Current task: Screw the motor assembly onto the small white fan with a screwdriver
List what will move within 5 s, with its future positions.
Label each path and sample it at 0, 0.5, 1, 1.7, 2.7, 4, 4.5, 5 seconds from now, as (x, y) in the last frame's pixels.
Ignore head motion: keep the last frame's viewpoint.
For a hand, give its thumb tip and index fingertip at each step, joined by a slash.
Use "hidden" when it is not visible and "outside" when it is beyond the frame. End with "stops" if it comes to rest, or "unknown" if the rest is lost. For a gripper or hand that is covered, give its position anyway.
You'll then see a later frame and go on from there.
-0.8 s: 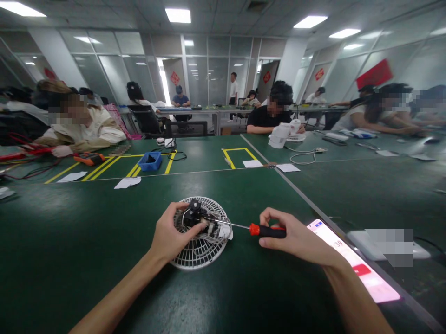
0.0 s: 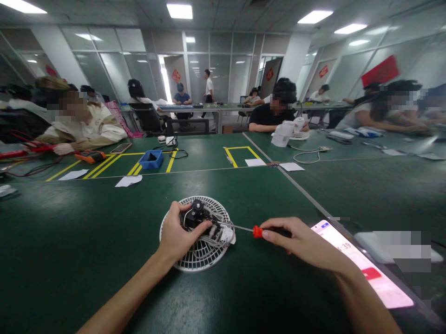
left hand: (208, 220)/(190, 209) (208, 222)/(192, 198) (208, 223)/(196, 201) stops
right hand: (260, 232)/(257, 236) (260, 231)/(264, 240) (258, 230)/(263, 239) (257, 231)/(264, 236) (261, 243)/(265, 229) (262, 235)/(265, 236) (262, 241)/(270, 234) (260, 230)/(266, 248)

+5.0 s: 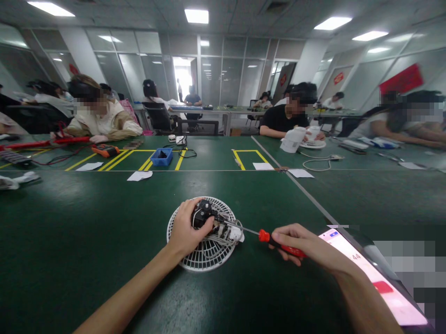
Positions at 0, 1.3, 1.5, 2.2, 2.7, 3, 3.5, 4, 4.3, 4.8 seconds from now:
right hand: (268, 233)/(272, 251) (272, 234)/(271, 225) (273, 232)/(271, 224) (273, 219)/(272, 235) (266, 223)/(275, 241) (273, 241)/(274, 234) (269, 221)/(276, 228) (269, 215)/(273, 226) (270, 219)/(276, 222) (268, 217)/(268, 230)

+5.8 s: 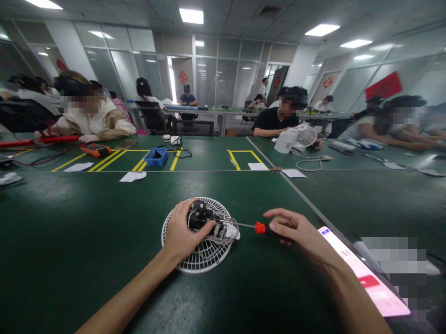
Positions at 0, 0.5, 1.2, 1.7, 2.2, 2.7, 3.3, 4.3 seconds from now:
right hand: (267, 223)/(264, 217) (267, 220)/(257, 213) (270, 217)/(259, 217) (280, 206)/(262, 209) (274, 228)/(268, 209) (274, 221)/(265, 212) (274, 213)/(262, 220) (268, 221)/(263, 223)

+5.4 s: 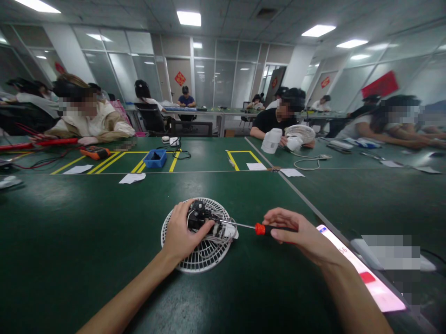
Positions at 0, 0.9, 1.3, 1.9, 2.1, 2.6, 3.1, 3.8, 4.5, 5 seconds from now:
right hand: (268, 231)/(265, 220) (265, 218)/(259, 222) (264, 225)/(262, 224) (261, 221)/(256, 229) (263, 222)/(260, 222) (265, 229)/(264, 218) (265, 234)/(264, 215) (268, 221)/(263, 211) (266, 221)/(258, 219) (268, 225)/(266, 212)

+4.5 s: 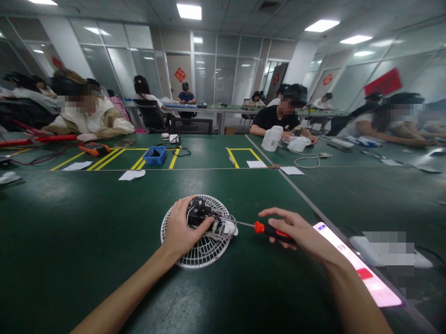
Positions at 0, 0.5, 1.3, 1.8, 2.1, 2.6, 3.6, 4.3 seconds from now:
red and black screwdriver: (261, 227) (261, 222) (261, 226) (266, 219) (275, 205) (297, 233) (264, 217) (254, 215)
right hand: (266, 218)/(258, 216) (268, 222)/(266, 209) (266, 220)/(263, 217) (272, 214)/(270, 211) (286, 203)/(289, 193) (294, 202)/(292, 188) (253, 213)/(255, 205) (250, 213)/(247, 205)

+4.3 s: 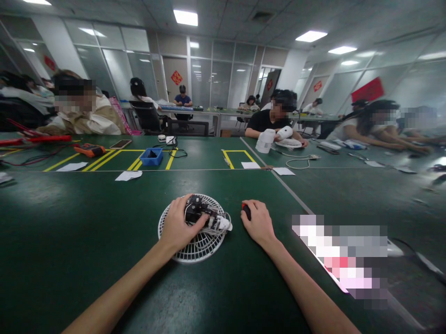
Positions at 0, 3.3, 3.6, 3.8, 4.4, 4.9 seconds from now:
white fan grille with motor assembly: (193, 227) hidden (4, 272) stops

